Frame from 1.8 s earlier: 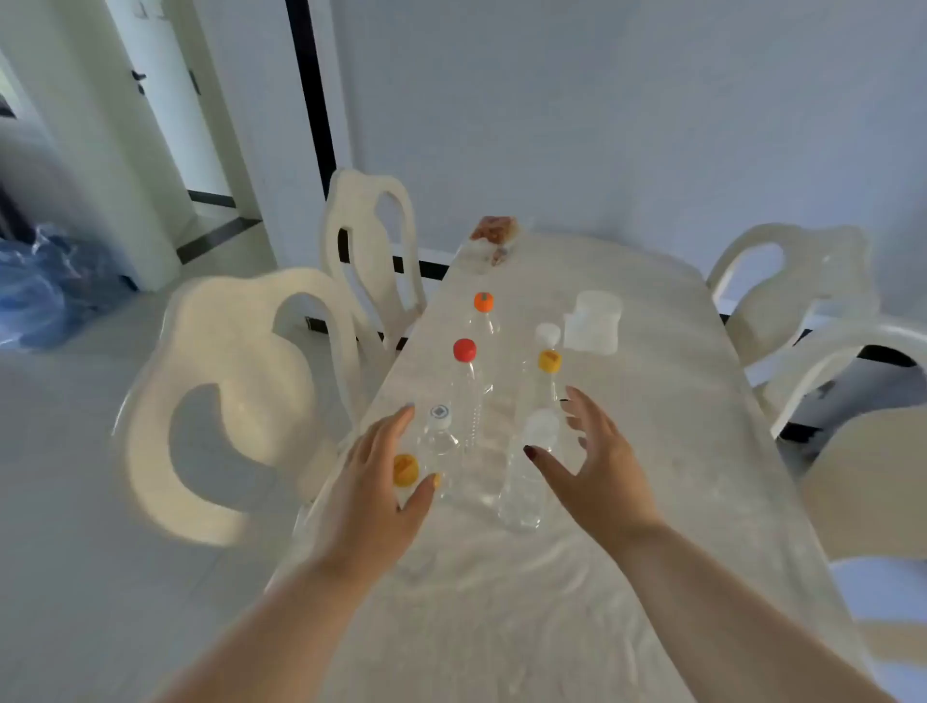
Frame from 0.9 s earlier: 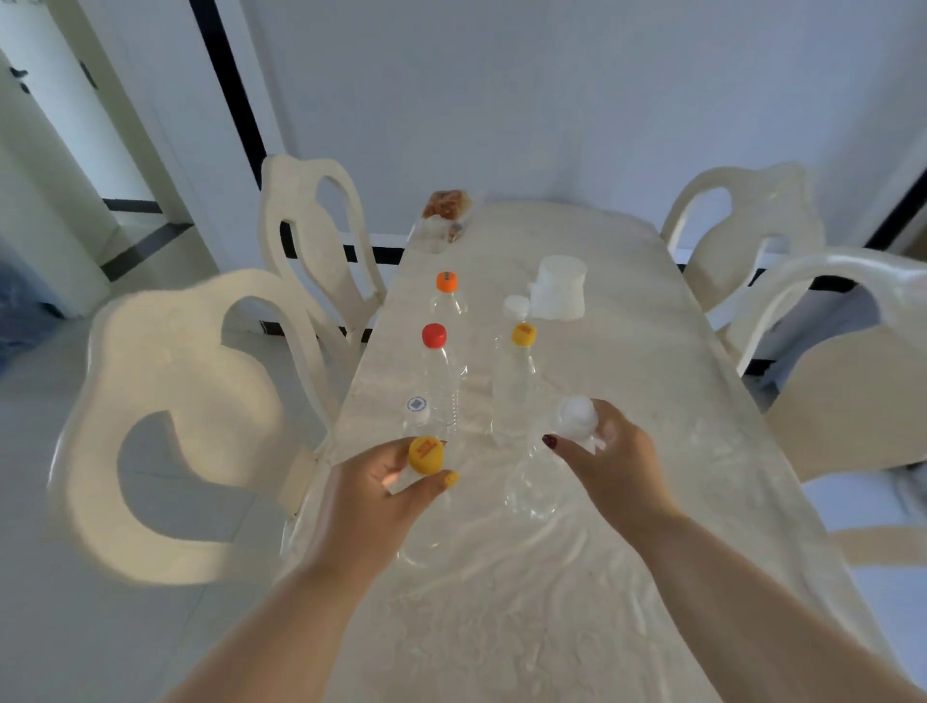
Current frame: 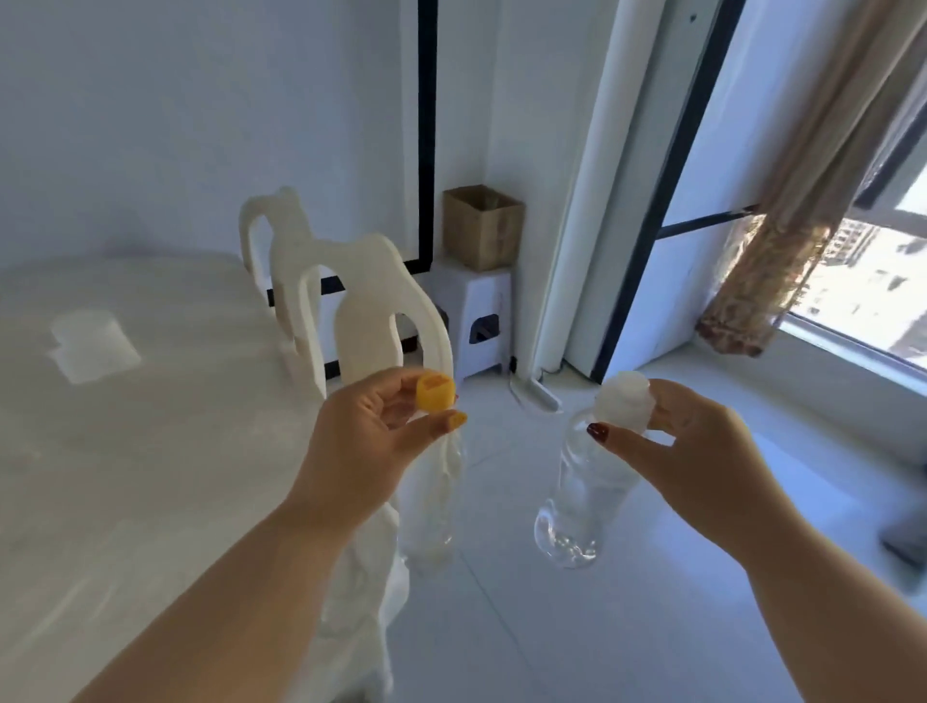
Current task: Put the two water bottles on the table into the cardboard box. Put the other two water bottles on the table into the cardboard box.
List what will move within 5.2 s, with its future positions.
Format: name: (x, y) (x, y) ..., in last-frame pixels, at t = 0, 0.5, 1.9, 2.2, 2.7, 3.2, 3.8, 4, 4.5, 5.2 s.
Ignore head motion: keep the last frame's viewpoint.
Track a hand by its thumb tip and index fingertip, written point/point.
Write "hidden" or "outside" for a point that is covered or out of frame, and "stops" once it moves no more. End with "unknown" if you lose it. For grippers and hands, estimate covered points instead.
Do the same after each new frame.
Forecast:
clear bottle with yellow cap: (430, 475) (643, 309) (505, 128) (487, 146) (467, 191) (463, 202) stops
clear bottle with translucent cap: (589, 475) (728, 325) (525, 134) (502, 151) (482, 197) (479, 204) stops
left hand: (459, 421)/(450, 387) (654, 274)/(642, 261) (505, 124)/(502, 116) (488, 143)/(486, 137) (468, 191)/(465, 185) (461, 200)/(458, 197) (464, 164)/(453, 155) (464, 132)/(458, 130) (507, 107)/(485, 103) (556, 117)/(506, 104)
right hand: (589, 435)/(599, 398) (729, 294)/(736, 279) (523, 125)/(528, 127) (498, 146)/(501, 142) (480, 194)/(480, 193) (481, 202)/(480, 202) (477, 161)/(478, 152) (489, 125)/(489, 122) (533, 111)/(528, 102) (588, 116)/(570, 92)

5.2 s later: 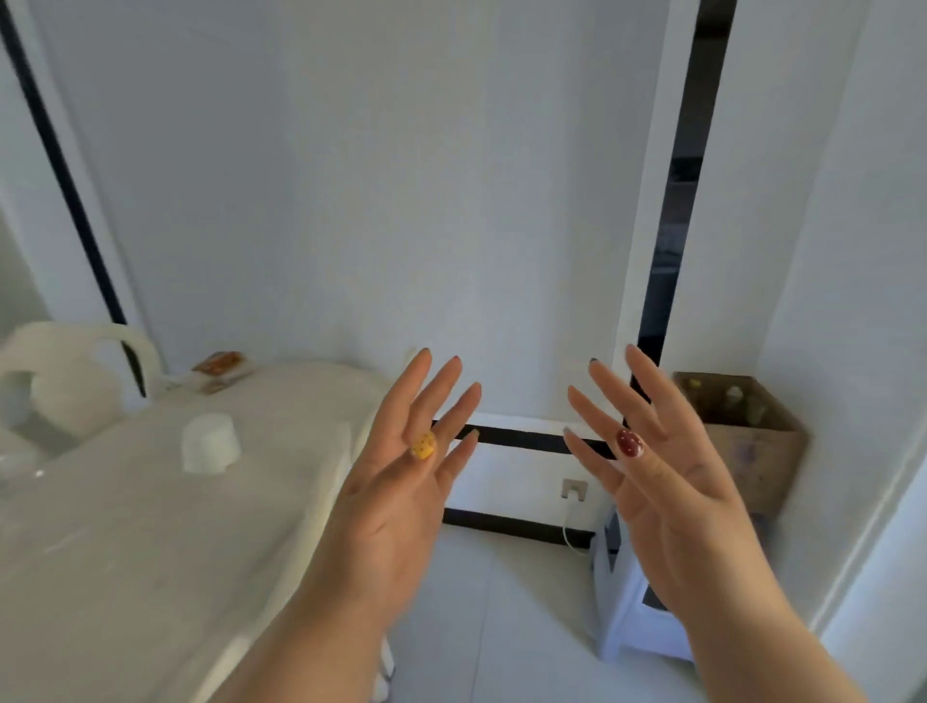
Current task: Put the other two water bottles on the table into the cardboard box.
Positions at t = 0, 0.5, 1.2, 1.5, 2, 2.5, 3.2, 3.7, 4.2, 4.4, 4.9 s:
right hand: (619, 441)/(632, 352) outside outside outside outside outside outside outside unknown

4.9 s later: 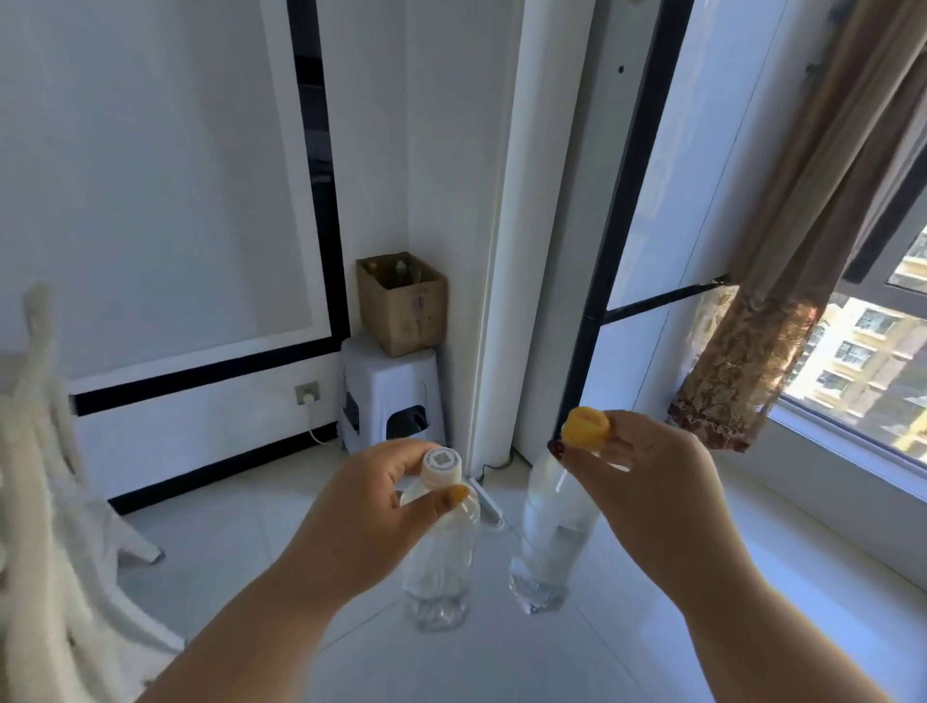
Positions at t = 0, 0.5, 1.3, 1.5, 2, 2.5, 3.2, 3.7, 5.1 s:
clear bottle with blue-printed white cap: (439, 546) (479, 370) (425, 263) (410, 240) (392, 223) (387, 282) (388, 306) hidden (371, 211)
clear bottle with yellow cap: (558, 516) (539, 347) (469, 249) (451, 234) (418, 221) (410, 282) (409, 296) (408, 296) hidden
left hand: (466, 488)/(463, 469) (498, 322)/(483, 318) (433, 237)/(428, 232) (416, 220)/(416, 212) (396, 207)/(396, 201) (389, 267)/(387, 265) (375, 291)/(376, 293) (378, 289)/(380, 291) (348, 195)/(335, 185)
right hand: (556, 447)/(568, 444) (539, 295)/(543, 296) (465, 212)/(468, 213) (448, 201)/(451, 203) (415, 193)/(418, 197) (405, 263)/(406, 260) (406, 277)/(406, 277) (406, 278)/(404, 276) (389, 192)/(393, 186)

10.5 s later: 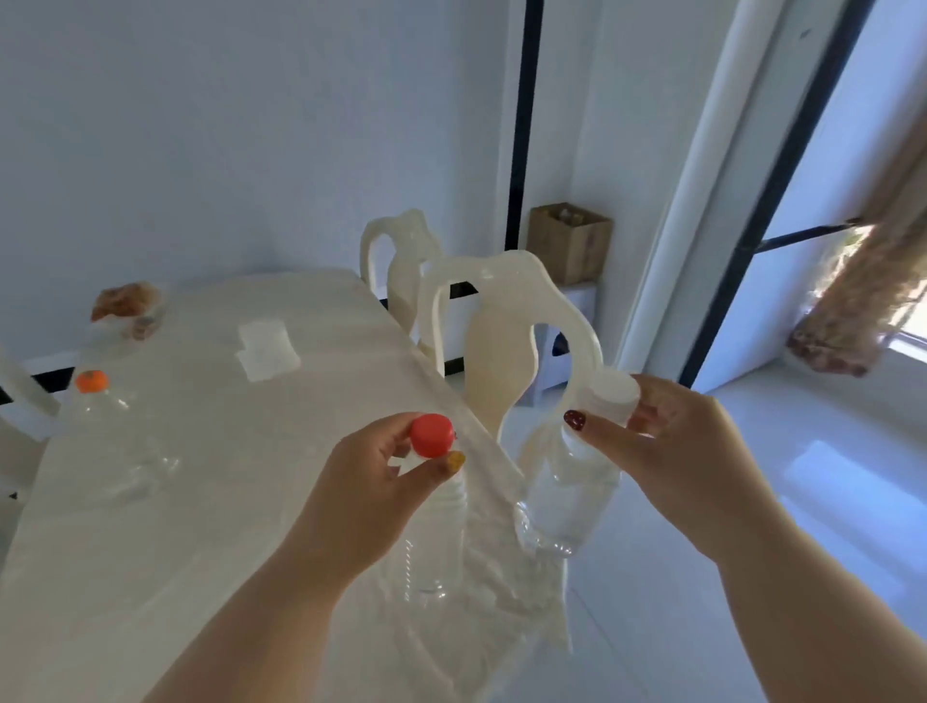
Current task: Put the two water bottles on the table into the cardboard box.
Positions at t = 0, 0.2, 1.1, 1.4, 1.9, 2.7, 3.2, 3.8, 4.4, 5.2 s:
ribbed clear bottle with red cap: (433, 512) (642, 544) (862, 295) (795, 230) (711, 184) (613, 148) (586, 182) (577, 225) stops
clear bottle with wide white cap: (575, 467) (792, 513) outside (838, 252) (740, 195) (633, 158) (594, 200) (590, 235) (591, 243) (602, 188)
left hand: (458, 456)/(454, 439) (673, 480)/(643, 460) (887, 255)/(853, 258) (816, 204)/(794, 212) (717, 169)/(698, 174) (615, 140)/(608, 140) (586, 184)/(587, 176) (580, 227)/(575, 227) (577, 230)/(574, 229) (575, 175)/(571, 173)
right hand: (569, 422)/(577, 400) (818, 463)/(804, 435) outside (843, 218)/(842, 215) (740, 174)/(738, 175) (632, 148)/(635, 145) (590, 193)/(594, 188) (590, 226)/(590, 225) (592, 232)/(589, 234) (596, 173)/(593, 169)

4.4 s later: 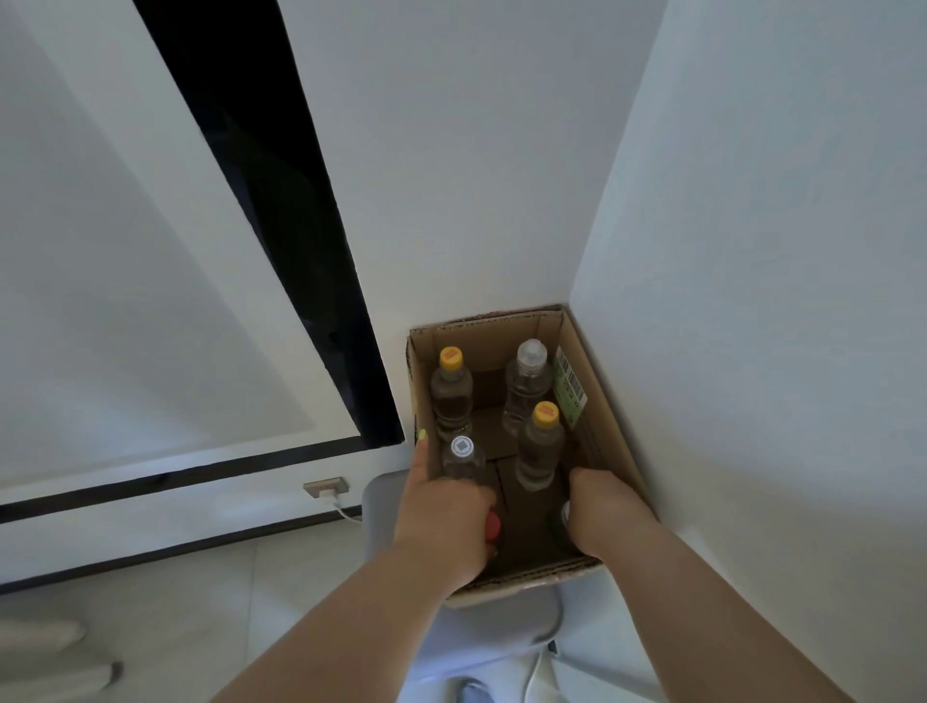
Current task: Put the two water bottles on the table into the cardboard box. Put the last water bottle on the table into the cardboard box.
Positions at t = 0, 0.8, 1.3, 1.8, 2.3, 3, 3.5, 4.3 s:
clear bottle with wide white cap: (568, 525) (569, 641) hidden hidden hidden hidden hidden hidden
left hand: (494, 531)/(487, 515) (385, 512)/(389, 451) unknown
right hand: (574, 507)/(569, 494) (566, 496)/(569, 438) unknown

